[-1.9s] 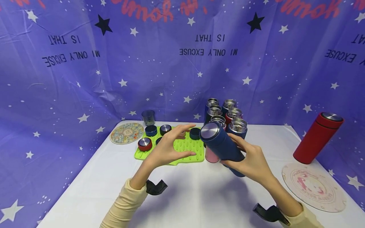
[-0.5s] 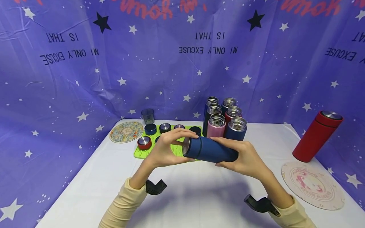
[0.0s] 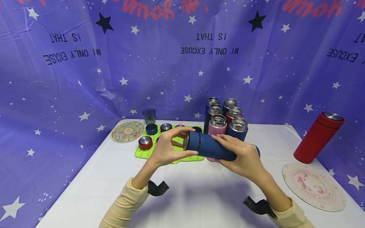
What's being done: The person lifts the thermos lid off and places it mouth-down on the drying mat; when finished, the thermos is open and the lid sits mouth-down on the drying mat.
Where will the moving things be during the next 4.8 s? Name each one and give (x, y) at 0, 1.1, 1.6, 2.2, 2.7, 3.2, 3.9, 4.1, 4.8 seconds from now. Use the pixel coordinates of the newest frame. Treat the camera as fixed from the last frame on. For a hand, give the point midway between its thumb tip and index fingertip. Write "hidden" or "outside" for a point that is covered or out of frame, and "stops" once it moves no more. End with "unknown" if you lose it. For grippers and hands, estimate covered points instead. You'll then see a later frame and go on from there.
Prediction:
navy blue lid with steel top: (193, 141) (193, 141) (194, 143) (194, 146) (194, 141) (195, 142) (194, 142) (190, 135) (183, 135)
left hand: (194, 143) (194, 140) (195, 145) (195, 147) (194, 142) (195, 142) (194, 142) (190, 137) (185, 136)
right hand: (215, 151) (216, 149) (216, 150) (217, 152) (218, 149) (218, 150) (219, 149) (220, 147) (224, 144)

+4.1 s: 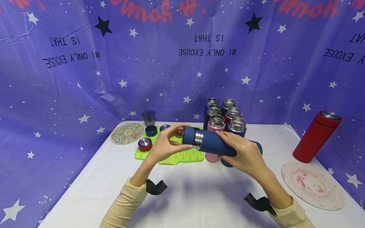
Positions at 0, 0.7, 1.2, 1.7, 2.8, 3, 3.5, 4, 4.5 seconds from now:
navy blue thermos body: (227, 144) (224, 141) (231, 143) (245, 149) (269, 127) (267, 123) (257, 118) (250, 120) (247, 121)
navy blue lid with steel top: (189, 136) (182, 135) (179, 140) (181, 143) stops
left hand: (188, 137) (183, 136) (181, 140) (183, 143) (174, 147) (169, 152) (161, 157) (158, 159) (159, 160)
right hand: (219, 147) (223, 144) (230, 148) (243, 151) (274, 123) (271, 119) (259, 113) (252, 118) (249, 119)

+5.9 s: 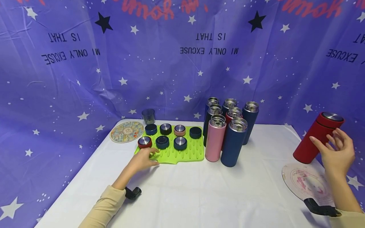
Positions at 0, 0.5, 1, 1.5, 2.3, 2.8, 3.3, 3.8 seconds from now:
red thermos body: (314, 141) (315, 142) (314, 142) (313, 136) (254, 154) (220, 155) (217, 155) (221, 153)
red lid with steel top: (331, 120) (331, 120) (330, 119) (331, 113) (258, 125) (205, 135) (196, 144) (194, 144)
left hand: (158, 158) (156, 158) (158, 154) (168, 141) (193, 136) (196, 138) (198, 146) (196, 147)
right hand: (326, 134) (326, 133) (322, 131) (319, 127) (254, 145) (215, 150) (208, 155) (209, 153)

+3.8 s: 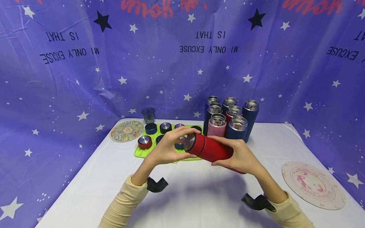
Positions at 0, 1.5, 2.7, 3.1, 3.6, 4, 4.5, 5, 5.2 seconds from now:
red thermos body: (221, 153) (228, 149) (226, 152) (228, 151) (227, 152) (230, 150) (227, 152) (227, 152) (227, 156)

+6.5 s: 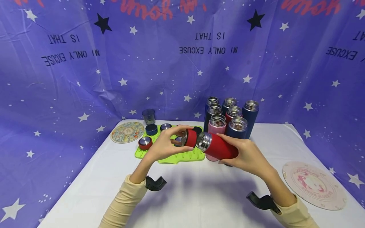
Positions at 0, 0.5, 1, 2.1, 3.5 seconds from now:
red thermos body: (222, 148) (237, 155) (256, 149) (262, 133) hidden
red lid with steel top: (189, 138) (186, 142) (187, 144) (198, 144) hidden
left hand: (191, 140) (189, 143) (191, 145) (200, 145) unknown
right hand: (218, 151) (232, 150) (257, 142) (267, 126) unknown

